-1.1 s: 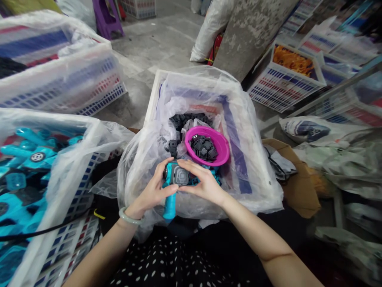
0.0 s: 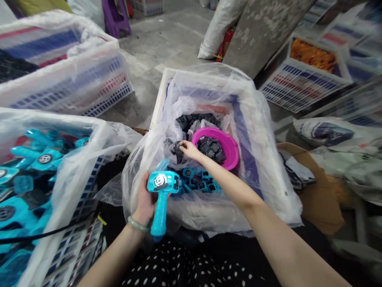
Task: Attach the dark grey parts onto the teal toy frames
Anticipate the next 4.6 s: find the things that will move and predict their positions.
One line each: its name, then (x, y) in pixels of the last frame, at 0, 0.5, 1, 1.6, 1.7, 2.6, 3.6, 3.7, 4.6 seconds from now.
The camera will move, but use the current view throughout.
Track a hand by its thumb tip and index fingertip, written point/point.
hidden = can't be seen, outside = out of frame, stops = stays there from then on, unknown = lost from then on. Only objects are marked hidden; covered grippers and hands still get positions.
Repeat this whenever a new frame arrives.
teal toy hammer frame: (162, 197) (181, 203) (183, 206) (194, 192) (193, 193) (188, 198) (199, 223) (198, 220) (165, 200)
dark grey plastic cap: (178, 148) (200, 188) (199, 191) (196, 197) (196, 192) (201, 191) (214, 194) (215, 193) (155, 188)
left hand: (151, 170)/(161, 175) (178, 173)/(183, 177) unknown
right hand: (178, 146)/(176, 146) (193, 203)/(192, 171) (185, 203)/(194, 173) (193, 217)/(194, 168) (195, 212)/(196, 164) (197, 211)/(198, 167) (213, 219)/(198, 178) (214, 217)/(201, 177) (172, 206)/(171, 178)

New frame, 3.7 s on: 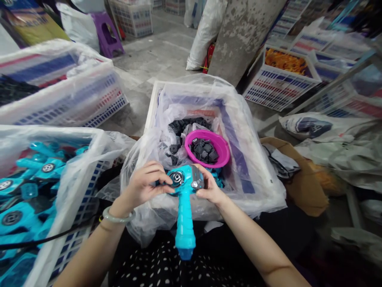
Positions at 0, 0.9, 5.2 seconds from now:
teal toy hammer frame: (184, 201) (157, 190) hidden
dark grey plastic cap: (197, 178) (147, 181) hidden
left hand: (174, 192)/(172, 186) (160, 187)/(156, 167) (177, 170)/(184, 169)
right hand: (196, 197)/(187, 169) (163, 194)/(162, 172) (184, 191)/(189, 167)

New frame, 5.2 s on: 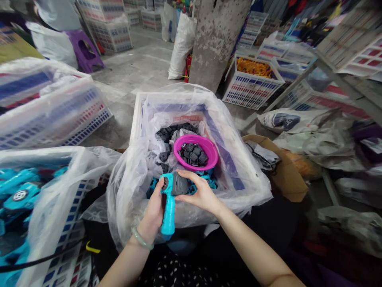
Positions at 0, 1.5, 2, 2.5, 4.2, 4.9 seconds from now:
teal toy hammer frame: (169, 201) (146, 198) (166, 192) (167, 195) hidden hidden
dark grey plastic cap: hidden hidden (177, 174) (175, 187) hidden hidden
left hand: (166, 179)/(172, 177) (132, 183)/(147, 183) (157, 175)/(177, 184) (163, 180)/(159, 169) (130, 177)/(116, 166) (164, 185)/(155, 177)

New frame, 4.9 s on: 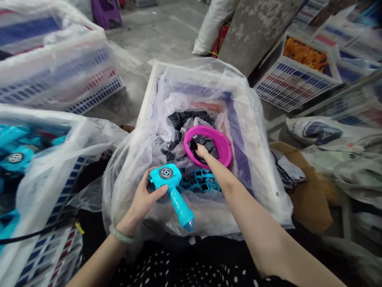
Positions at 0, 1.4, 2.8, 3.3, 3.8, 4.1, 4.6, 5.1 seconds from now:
teal toy hammer frame: (171, 189) (183, 221) (148, 202) (165, 166) (165, 182) (164, 197) (163, 200) (166, 205)
dark grey plastic cap: (193, 145) (189, 199) hidden hidden hidden hidden hidden hidden
dark grey plastic cap: hidden hidden hidden (181, 136) (173, 177) (181, 186) (179, 192) (180, 195)
left hand: (169, 184)/(160, 170) (191, 216)/(185, 181) (134, 180)/(154, 182) (152, 157)/(163, 158) unknown
right hand: (190, 145)/(191, 142) (187, 216)/(184, 185) unknown

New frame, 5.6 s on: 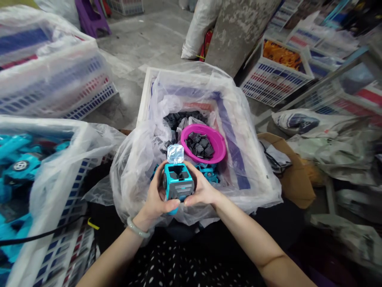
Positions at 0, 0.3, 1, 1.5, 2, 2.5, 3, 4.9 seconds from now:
teal toy hammer frame: (175, 184) (172, 194) hidden hidden hidden hidden hidden hidden
teal toy hammer frame: hidden hidden hidden (192, 178) (164, 171) (180, 172) (179, 176) (150, 179)
dark grey plastic cap: hidden hidden hidden hidden hidden (191, 164) (191, 168) (132, 170)
left hand: (181, 198)/(169, 162) (177, 185)/(171, 161) unknown
right hand: (186, 208)/(177, 160) (173, 204)/(173, 165) unknown

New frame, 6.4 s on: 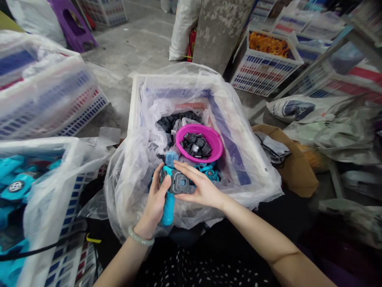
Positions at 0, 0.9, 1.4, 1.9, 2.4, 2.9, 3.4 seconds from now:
teal toy hammer frame: hidden hidden hidden (183, 173) (176, 183) (173, 187) (175, 181)
left hand: (168, 175)/(162, 164) (168, 186)/(166, 166) unknown
right hand: (175, 199)/(172, 165) (169, 211)/(168, 170) unknown

